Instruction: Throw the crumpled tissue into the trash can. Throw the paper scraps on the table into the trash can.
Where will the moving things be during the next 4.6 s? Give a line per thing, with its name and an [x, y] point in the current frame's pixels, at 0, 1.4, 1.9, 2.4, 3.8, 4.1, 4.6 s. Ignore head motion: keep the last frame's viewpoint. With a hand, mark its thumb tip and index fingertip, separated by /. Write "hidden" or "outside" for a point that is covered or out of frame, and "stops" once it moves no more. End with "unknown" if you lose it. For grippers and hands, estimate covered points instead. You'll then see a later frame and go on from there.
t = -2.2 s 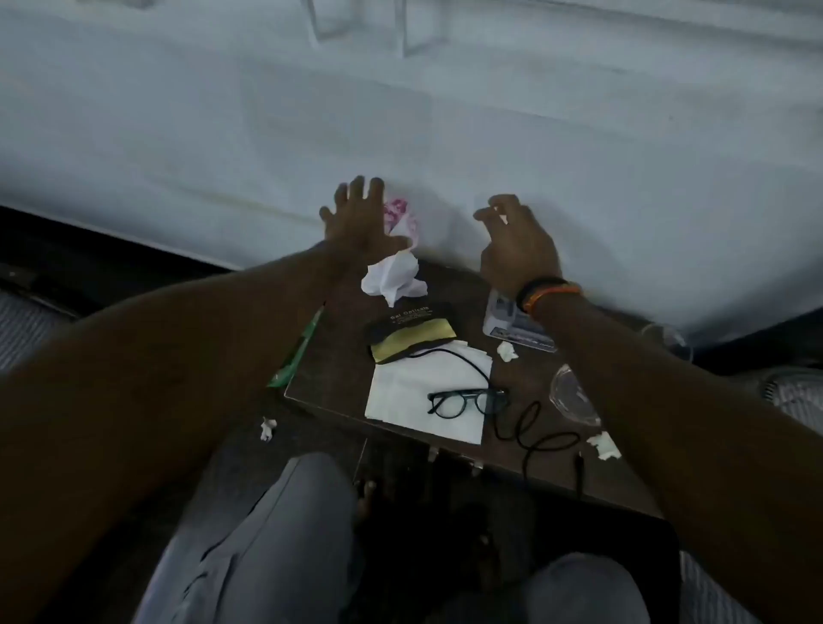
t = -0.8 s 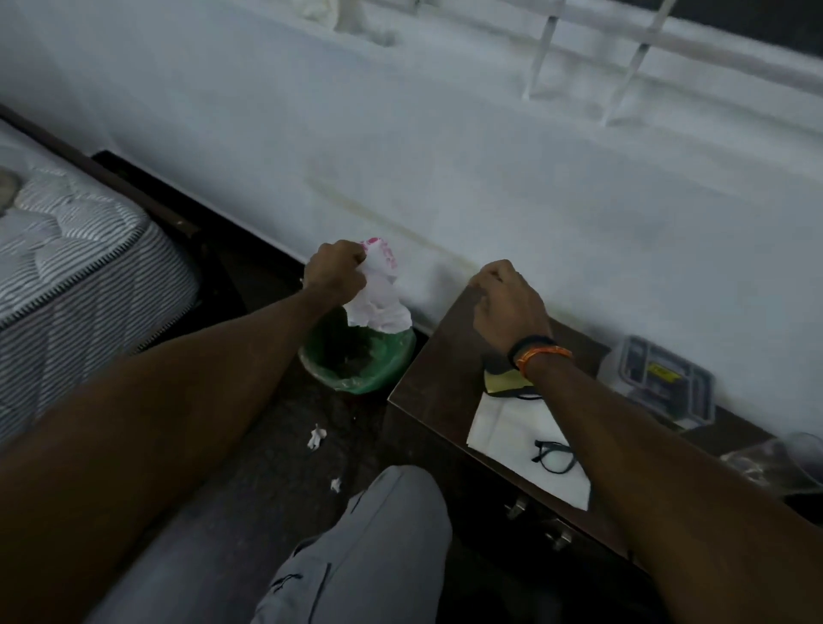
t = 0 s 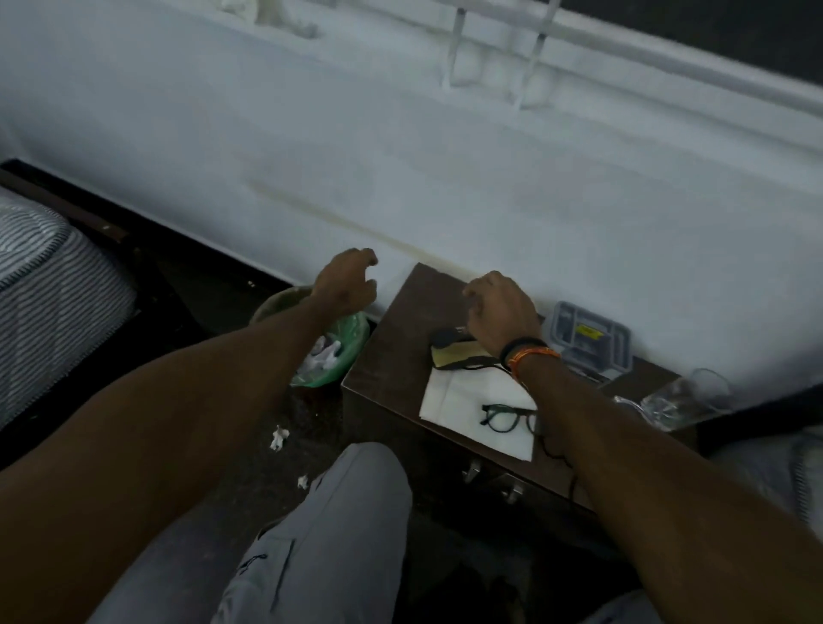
small white paper scrap: hidden hidden [549, 371] [485, 325] [320, 327] [287, 321] hidden
small white paper scrap: hidden [649, 470] [666, 469] hidden [338, 335] hidden hidden
left hand: [373, 283]/[371, 263] [552, 404]/[553, 399] [546, 378]/[551, 375] [480, 322]/[485, 324] [312, 335]/[314, 329] [279, 320]/[287, 314] [263, 399]/[262, 400]
right hand: [479, 305]/[468, 295] [649, 479]/[651, 486] [665, 466]/[666, 462] [637, 409]/[632, 415] [337, 324]/[339, 323] [305, 310]/[310, 310] [263, 397]/[263, 396]

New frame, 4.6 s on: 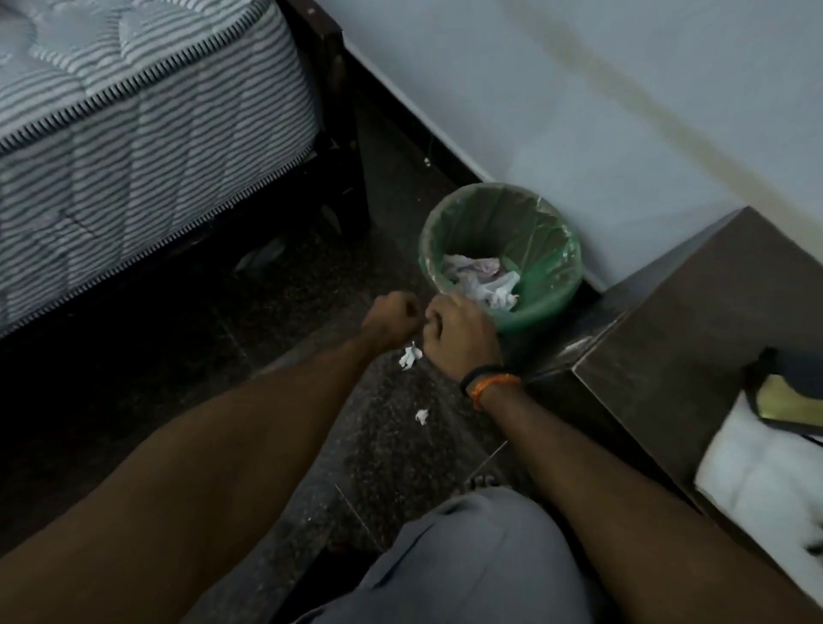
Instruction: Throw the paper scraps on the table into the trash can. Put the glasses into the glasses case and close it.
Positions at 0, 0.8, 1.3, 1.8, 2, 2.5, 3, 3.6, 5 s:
twisted white paper scrap: [410, 356] [404, 335] [400, 322] [477, 247] hidden hidden hidden hidden hidden
tiny white paper scrap: [422, 416] [421, 407] [432, 343] hidden hidden hidden hidden hidden hidden
black-framed glasses: outside outside outside outside outside outside outside outside [788, 404]
black glasses case with yellow lettering: [787, 394] [787, 394] [787, 394] [787, 394] [787, 394] [787, 394] [787, 394] outside [801, 390]
left hand: [423, 321]/[420, 321] [409, 368]/[411, 360] [409, 326]/[395, 311] [461, 260]/[463, 231] [479, 255]/[485, 234] [812, 364]/[812, 358] [808, 455]/outside [814, 427]/[809, 418] [798, 434]/outside
right hand: [433, 325]/[432, 323] [424, 408]/[420, 399] [428, 348]/[421, 349] [494, 260]/[499, 242] [551, 263]/[545, 244] outside outside outside outside

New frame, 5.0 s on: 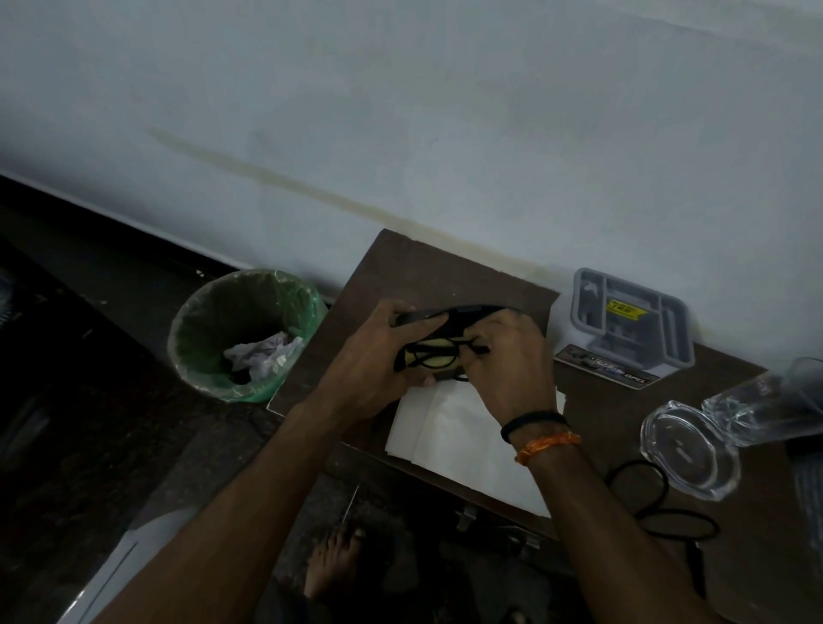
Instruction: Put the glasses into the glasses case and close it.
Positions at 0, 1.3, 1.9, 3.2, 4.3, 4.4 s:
black glasses case with yellow lettering: [444, 340] [461, 345] [460, 347] [460, 322] [429, 275] [428, 278]
left hand: [433, 374]/[437, 310] [425, 361]/[433, 312] [430, 371]/[444, 321] [429, 336]/[432, 297] [412, 344]/[395, 288] [416, 344]/[402, 289]
right hand: [469, 351]/[468, 340] [486, 354]/[491, 318] [477, 389]/[488, 317] [483, 340]/[488, 301] [448, 310]/[467, 260] [455, 312]/[472, 261]

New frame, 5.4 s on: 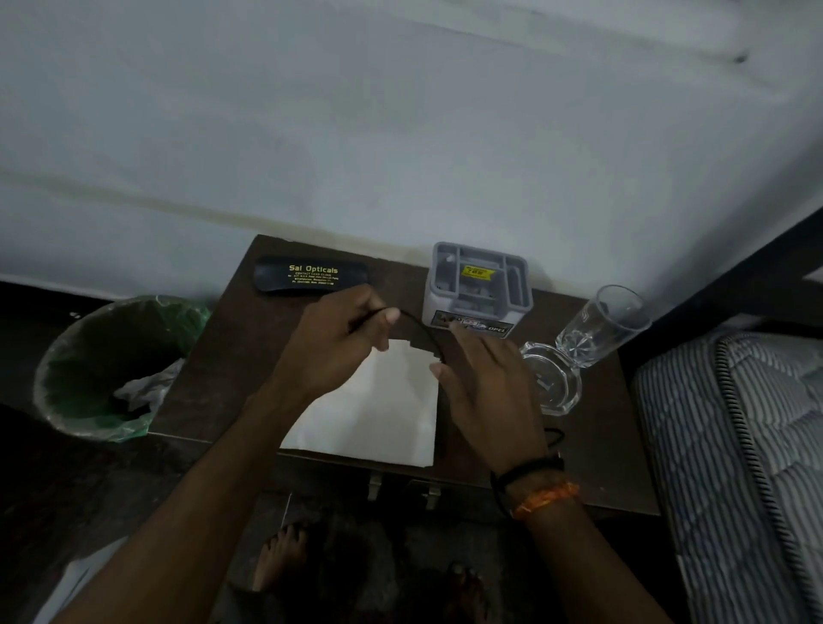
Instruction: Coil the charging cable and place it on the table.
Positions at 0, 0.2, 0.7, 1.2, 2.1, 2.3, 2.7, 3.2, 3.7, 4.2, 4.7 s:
black charging cable: [419, 323] [442, 323] [436, 331] [430, 328] [468, 333] [456, 333] [445, 329] [493, 350] [457, 335] [477, 333] [492, 349]
left hand: [394, 312]/[384, 333] [417, 311]/[422, 345] [441, 332]/[467, 303] [440, 330]/[437, 277] [461, 334]/[495, 346] [463, 333]/[493, 320] [456, 327]/[473, 304] [490, 350]/[497, 374] [466, 333]/[489, 322] [485, 342]/[493, 343] [491, 350]/[505, 369]
right hand: [441, 364]/[456, 329] [446, 354]/[458, 321] [456, 355]/[444, 358] [444, 372]/[456, 384] [509, 343]/[497, 338] [482, 361]/[470, 354] [456, 386]/[460, 385] [525, 344]/[513, 348] [481, 377]/[476, 391] [502, 355]/[503, 377] [522, 347]/[508, 352]

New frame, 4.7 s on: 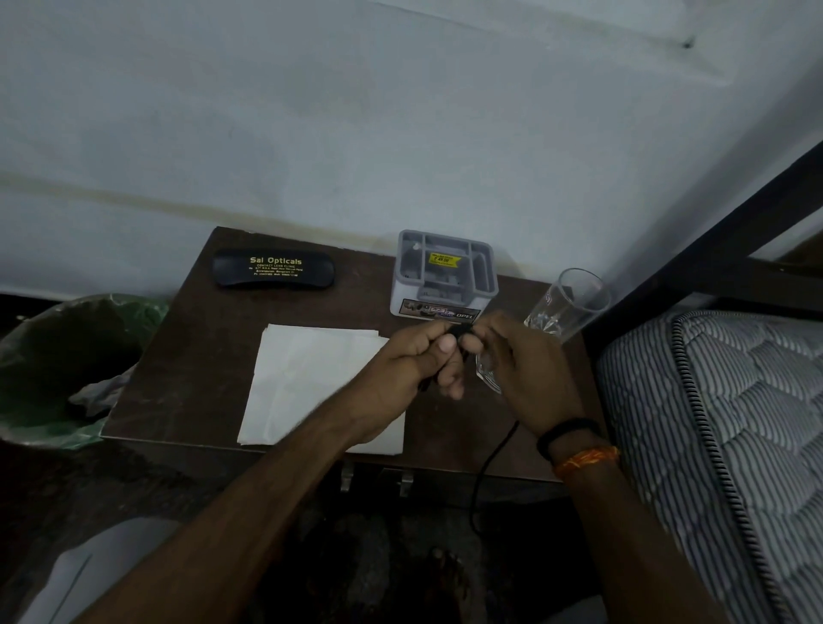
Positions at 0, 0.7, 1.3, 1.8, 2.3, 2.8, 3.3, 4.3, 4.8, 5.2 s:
black charging cable: [458, 335] [438, 328] [451, 336] [419, 327] [440, 357] [445, 380] [433, 380] [453, 374] [459, 365] [446, 347]
left hand: [453, 335]/[469, 353] [441, 335]/[463, 323] [442, 326]/[469, 332] [423, 319]/[441, 313] [441, 331]/[446, 373] [447, 336]/[446, 373] [436, 335]/[424, 347] [440, 359]/[451, 335] [445, 351]/[450, 321] [429, 332]/[428, 307]
right hand: [485, 331]/[471, 337] [465, 336]/[468, 360] [478, 346]/[462, 343] [428, 385]/[426, 378] [458, 357]/[455, 353] [449, 359]/[457, 361] [439, 361]/[426, 361] [484, 353]/[474, 357] [482, 337]/[479, 333] [445, 375]/[449, 321]

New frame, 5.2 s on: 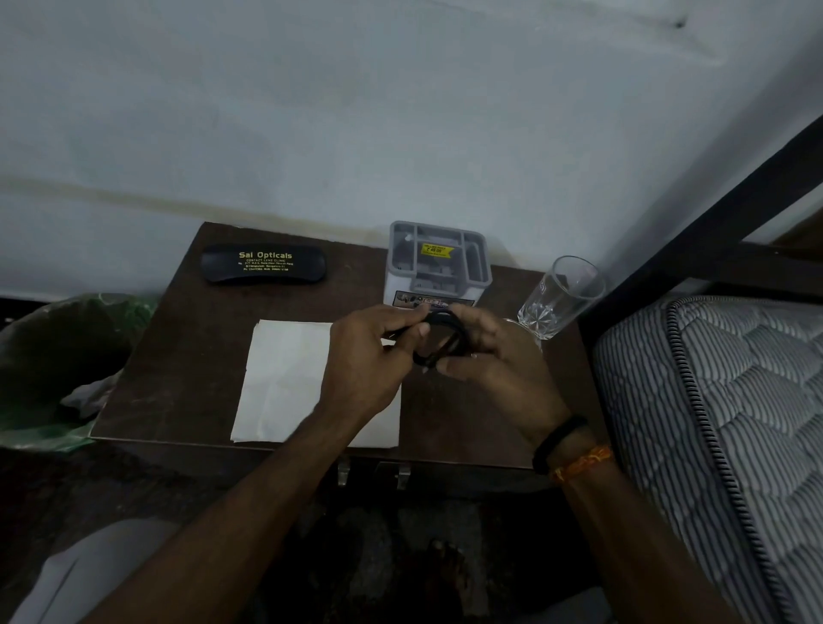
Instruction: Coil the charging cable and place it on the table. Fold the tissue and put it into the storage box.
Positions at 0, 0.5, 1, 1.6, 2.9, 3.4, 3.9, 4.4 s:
black charging cable: [438, 338] [436, 343] [446, 350] [449, 336] [411, 357] [352, 310] [325, 289] [325, 289]
left hand: [421, 324]/[420, 298] [422, 324]/[422, 302] [439, 331]/[442, 315] [438, 339]/[449, 305] [400, 342]/[390, 334] [292, 332]/[283, 319] [251, 355]/[257, 329] [258, 358]/[246, 359]
right hand: [438, 366]/[441, 312] [445, 338]/[449, 331] [488, 301]/[511, 287] [463, 333]/[463, 324] [422, 357]/[433, 348] [360, 310]/[375, 307] [353, 302]/[347, 289] [335, 386]/[356, 335]

